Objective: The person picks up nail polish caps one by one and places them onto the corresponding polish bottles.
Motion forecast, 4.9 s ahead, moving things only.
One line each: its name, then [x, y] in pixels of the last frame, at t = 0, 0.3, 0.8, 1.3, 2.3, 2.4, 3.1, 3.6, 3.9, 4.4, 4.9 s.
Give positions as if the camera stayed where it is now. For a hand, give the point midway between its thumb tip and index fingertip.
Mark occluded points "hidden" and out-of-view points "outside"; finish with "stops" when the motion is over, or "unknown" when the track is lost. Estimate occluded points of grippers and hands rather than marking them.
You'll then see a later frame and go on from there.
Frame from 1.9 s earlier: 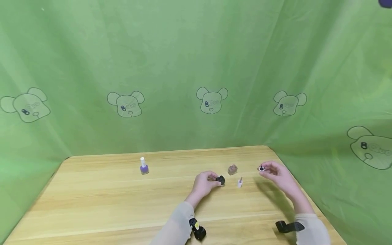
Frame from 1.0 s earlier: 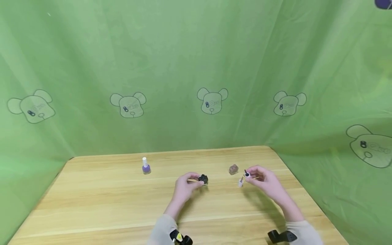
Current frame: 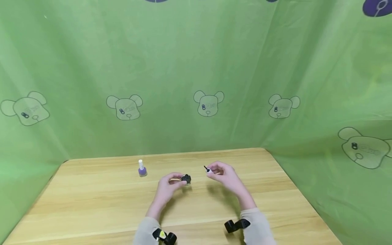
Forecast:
black nail polish bottle: [186, 180] [184, 179] [188, 181] [191, 182] [193, 182] stops
white cap with black brush: [209, 171] [206, 171] [204, 172] [203, 174] [202, 176] [201, 176] [199, 179] [199, 179] [198, 177] stops
left hand: [195, 178] [193, 178] [197, 179] [199, 181] [202, 181] stops
right hand: [217, 171] [213, 171] [210, 172] [210, 174] [209, 177] [208, 177] [207, 181] [206, 180] [206, 174] stops

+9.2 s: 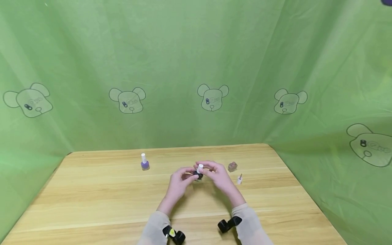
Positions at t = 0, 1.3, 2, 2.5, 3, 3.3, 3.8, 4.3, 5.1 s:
black nail polish bottle: [198, 175] [198, 174] [200, 176] [200, 176] [195, 173] [185, 167] [174, 166] [173, 165] [176, 162]
white cap with black brush: [200, 167] [200, 167] [202, 167] [203, 168] [197, 166] [186, 161] [174, 160] [173, 160] [176, 157]
left hand: [207, 172] [207, 171] [209, 173] [209, 174] [204, 170] [194, 165] [183, 164] [182, 164] [185, 161]
right hand: [207, 165] [208, 162] [211, 166] [211, 167] [210, 163] [216, 158] [231, 154] [241, 153] [257, 159]

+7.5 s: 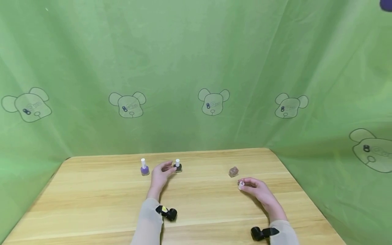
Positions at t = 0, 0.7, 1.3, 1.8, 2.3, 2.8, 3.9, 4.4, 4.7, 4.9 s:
dusty pink nail polish bottle: [233, 171] [233, 171] [233, 171] [233, 171] [233, 171] [233, 171] [233, 171] [229, 173] [225, 176] [222, 177]
white cap with pink brush: [241, 185] [247, 182] [255, 179] [261, 177] [264, 175] [265, 174] [262, 174] [259, 175] [253, 175] [250, 175]
left hand: [184, 164] [179, 164] [196, 166] [214, 170] [233, 174] [240, 172] [243, 172] [239, 174] [234, 176] [231, 178]
right hand: [249, 182] [254, 180] [261, 178] [267, 175] [270, 174] [271, 174] [269, 172] [266, 173] [260, 173] [257, 174]

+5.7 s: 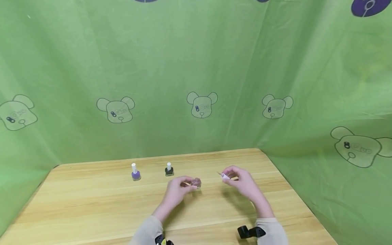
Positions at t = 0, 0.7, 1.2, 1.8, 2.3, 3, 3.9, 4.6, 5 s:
dusty pink nail polish bottle: [196, 183] [193, 186] [196, 189] [198, 191] [199, 193] [200, 194] [199, 191] stops
white cap with pink brush: [225, 177] [216, 180] [213, 180] [211, 183] [210, 185] [208, 188] [202, 185] stops
left hand: [206, 183] [203, 186] [206, 189] [208, 191] [209, 192] [211, 194] [209, 190] stops
right hand: [232, 176] [222, 180] [220, 181] [218, 184] [217, 186] [215, 190] [211, 179] [207, 180] [208, 181]

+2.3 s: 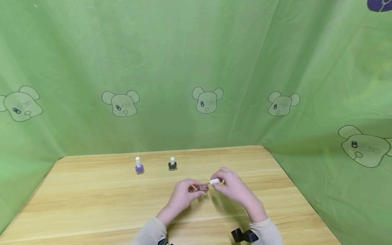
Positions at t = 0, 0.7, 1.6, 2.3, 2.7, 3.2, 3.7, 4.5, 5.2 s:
white cap with pink brush: [214, 181] [212, 184] [206, 181] [203, 179] [205, 180] [205, 179] stops
right hand: [221, 182] [219, 186] [215, 175] [211, 176] [212, 177] [213, 177] [214, 176] [211, 175] [215, 175]

